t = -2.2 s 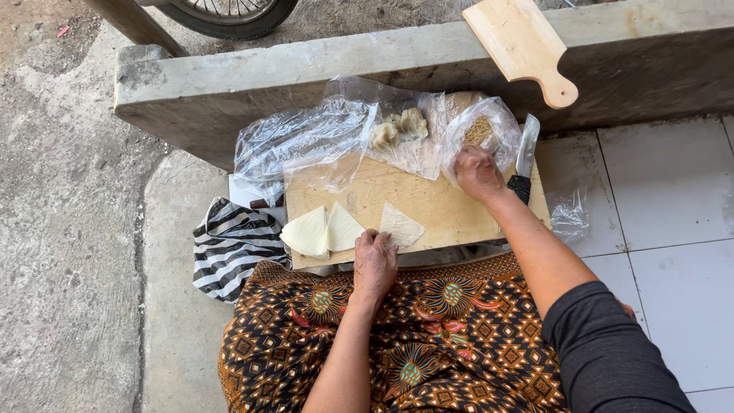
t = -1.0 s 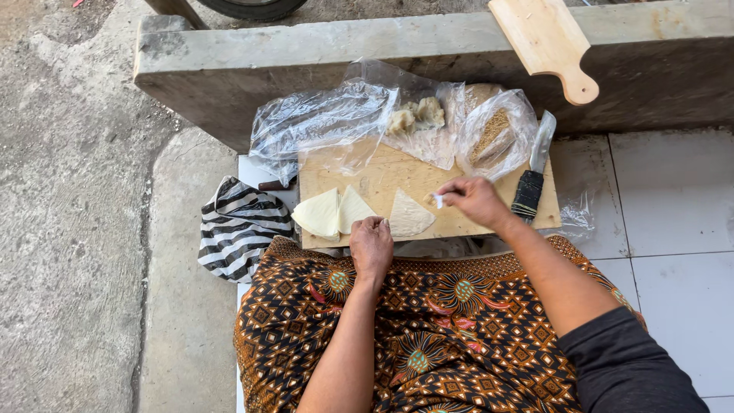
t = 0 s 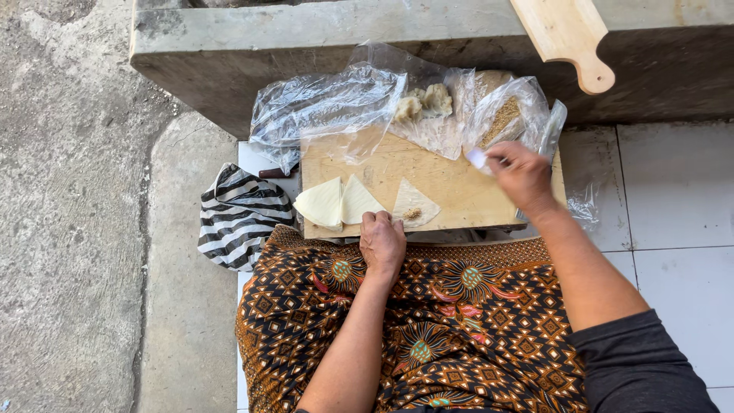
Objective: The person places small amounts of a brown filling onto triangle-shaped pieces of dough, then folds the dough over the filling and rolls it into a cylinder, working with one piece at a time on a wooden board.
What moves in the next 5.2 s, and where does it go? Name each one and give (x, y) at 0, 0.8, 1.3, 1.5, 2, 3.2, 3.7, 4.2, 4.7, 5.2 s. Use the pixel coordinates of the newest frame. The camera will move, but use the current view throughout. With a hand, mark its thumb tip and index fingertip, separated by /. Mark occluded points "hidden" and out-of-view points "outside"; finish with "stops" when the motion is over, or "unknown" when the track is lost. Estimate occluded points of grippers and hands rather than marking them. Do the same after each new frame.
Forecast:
small white plastic scoop: (476, 157) (506, 153) stops
thin triangular dough wrapper: (413, 206) (417, 206) (411, 205) (410, 202) (409, 202) (409, 203) (408, 200) (409, 197) (406, 190) (403, 187)
left hand: (398, 222)/(388, 218) (401, 213)/(399, 212) (407, 217)/(399, 201) (405, 217)/(398, 200) (406, 215)/(409, 212) (403, 213)/(402, 211) (403, 212)/(403, 210) (407, 228)/(404, 205) (411, 222)/(403, 194) (401, 216)/(397, 187)
right hand: (489, 160)/(490, 153) (439, 211)/(448, 207) (429, 212)/(431, 205) (429, 213)/(424, 207) (424, 217)/(421, 211) (420, 210)/(423, 205) (426, 207)/(418, 203) (424, 219)/(417, 200) (416, 220)/(411, 192) (414, 201)/(409, 180)

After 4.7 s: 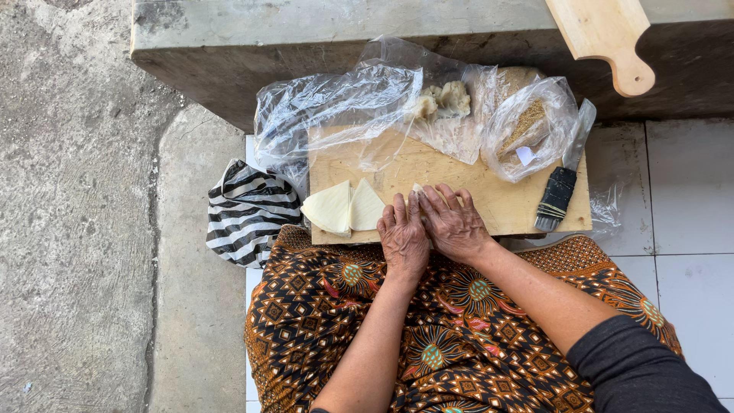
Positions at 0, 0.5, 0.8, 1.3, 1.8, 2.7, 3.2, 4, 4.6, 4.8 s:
thin triangular dough wrapper: (416, 190) (412, 187) (414, 183) (433, 263) hidden hidden hidden hidden hidden hidden
small stack of dough triangles: (366, 206) (366, 206) (366, 206) (366, 206) (361, 209) (382, 192) (410, 209) stops
left hand: (420, 223)/(413, 195) (410, 218)/(406, 187) (402, 211)/(401, 199) (428, 301)/(424, 300) (413, 271)/(407, 262) (413, 243)/(412, 244) (398, 216)/(380, 208) (386, 219)/(383, 211) (407, 219)/(406, 204) (408, 230)/(405, 208)
right hand: (426, 222)/(422, 194) (424, 202)/(419, 181) (420, 191)/(424, 183) (437, 258)/(444, 248) (364, 237)/(366, 207) (411, 191)/(409, 196) (445, 214)/(456, 212) (452, 145)/(432, 128) (438, 186)/(420, 183) (430, 198)/(410, 189)

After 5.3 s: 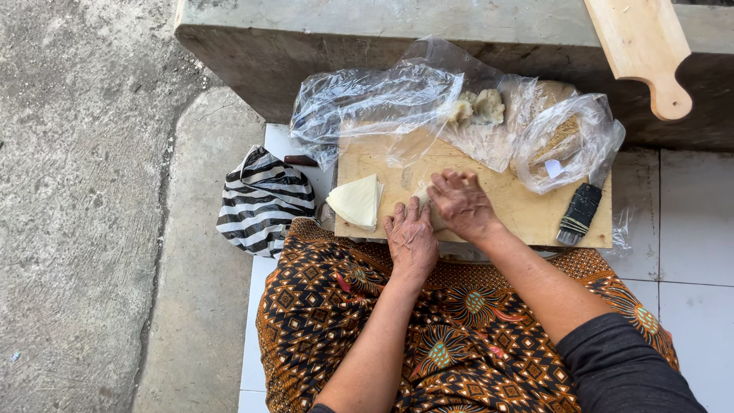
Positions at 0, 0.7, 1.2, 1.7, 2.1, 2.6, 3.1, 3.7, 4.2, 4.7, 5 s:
small white plastic scoop: (553, 168) (553, 168) (553, 168) (553, 168) (547, 167) hidden hidden hidden hidden (546, 163) (490, 193)
left hand: (424, 232)/(425, 202) (434, 224)/(431, 198) (432, 225)/(430, 199) (425, 223)/(427, 197) (429, 221)/(426, 200) (433, 222)/(428, 200) (435, 221)/(428, 200) (436, 221)/(429, 201) (433, 218)/(427, 200) (412, 208)/(401, 196) (404, 213)/(392, 205)
right hand: (440, 200)/(432, 183) (450, 198)/(438, 178) (458, 195)/(448, 188) (484, 216)/(465, 204) (550, 173)/(561, 160) (536, 148)/(543, 145) (534, 149)/(536, 142) (524, 154)/(528, 152) (532, 165)/(533, 159) (550, 163)/(551, 159) (499, 190)/(496, 187)

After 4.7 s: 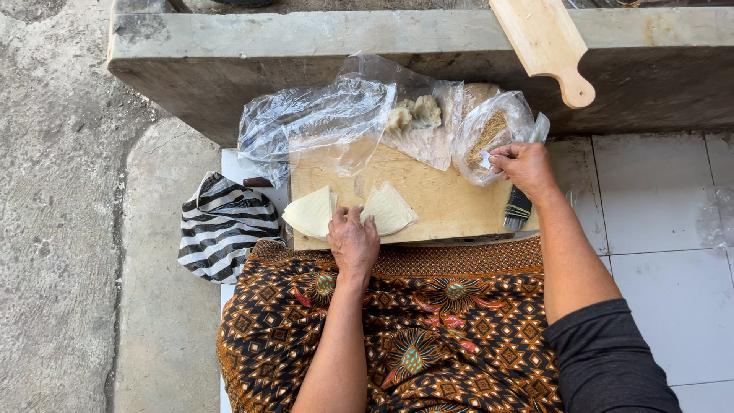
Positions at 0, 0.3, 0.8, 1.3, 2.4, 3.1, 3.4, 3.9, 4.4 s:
small white plastic scoop: (485, 159) (439, 193) (381, 221) (483, 147) (484, 160) (379, 219) (405, 206) (444, 185) (482, 165)
left hand: (371, 217)/(359, 207) (364, 223)/(352, 216) (361, 226)/(354, 221) (358, 225)/(354, 224) (362, 224)/(359, 220) (363, 224)/(361, 219) (368, 220)/(366, 213) (374, 220)/(370, 210) (377, 225)/(371, 212)
right hand: (492, 159)/(492, 155) (450, 190)/(447, 187) (400, 228)/(389, 220) (491, 150)/(491, 148) (493, 160)/(493, 158) (396, 225)/(386, 217) (419, 207)/(416, 200) (494, 158)/(496, 152) (407, 223)/(412, 216)

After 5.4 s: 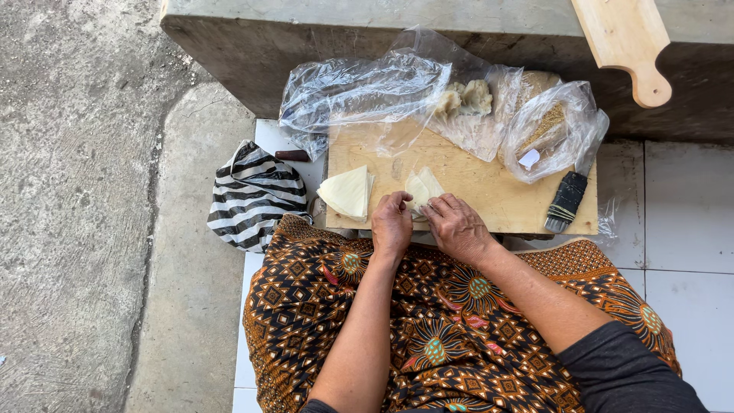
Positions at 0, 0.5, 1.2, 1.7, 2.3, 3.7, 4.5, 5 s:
thin triangular dough wrapper: (419, 197) (417, 197) (416, 195) (416, 197) (415, 191) (413, 176) (431, 207) hidden
left hand: (403, 207)/(408, 195) (410, 213)/(412, 204) (411, 208)/(410, 203) (405, 203)/(408, 201) (406, 205)/(410, 201) (399, 208)/(402, 175) (414, 189)/(414, 186) (410, 204)/(400, 199)
right hand: (431, 221)/(425, 209) (427, 202)/(429, 200) (426, 207)/(423, 200) (422, 204)/(423, 197) (428, 203)/(420, 193) (420, 188)/(418, 161) (440, 214)/(443, 209) (528, 166)/(533, 161)

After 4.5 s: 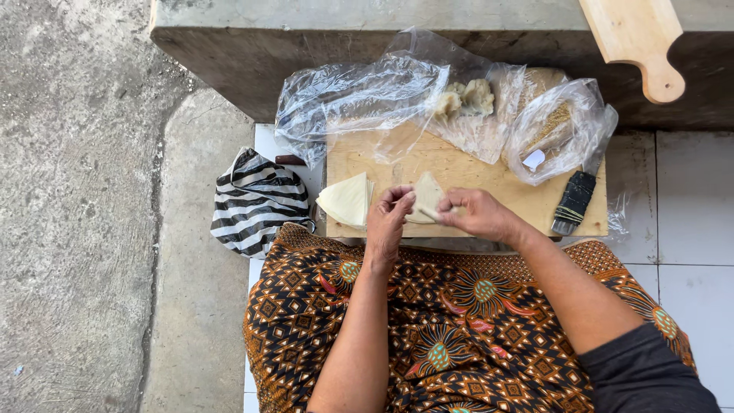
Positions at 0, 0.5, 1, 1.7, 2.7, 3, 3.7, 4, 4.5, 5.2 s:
small white plastic scoop: (533, 159) (534, 157) (523, 161) hidden hidden hidden (530, 150) (441, 193) (413, 203) (555, 134)
left hand: (412, 195)/(412, 192) (408, 210)/(398, 205) (408, 208)/(404, 201) (411, 207)/(408, 201) (413, 205)/(409, 200) (413, 205)/(408, 201) (405, 206)/(401, 203) (399, 209)/(393, 203) (398, 205)/(395, 204) (400, 202)/(398, 196)
right hand: (439, 220)/(442, 215) (529, 168)/(534, 163) (533, 155)/(538, 155) (506, 146)/(505, 146) (516, 148)/(517, 147) (510, 154)/(509, 154) (540, 152)/(539, 145) (448, 194)/(445, 188) (429, 225)/(419, 206) (556, 155)/(563, 141)

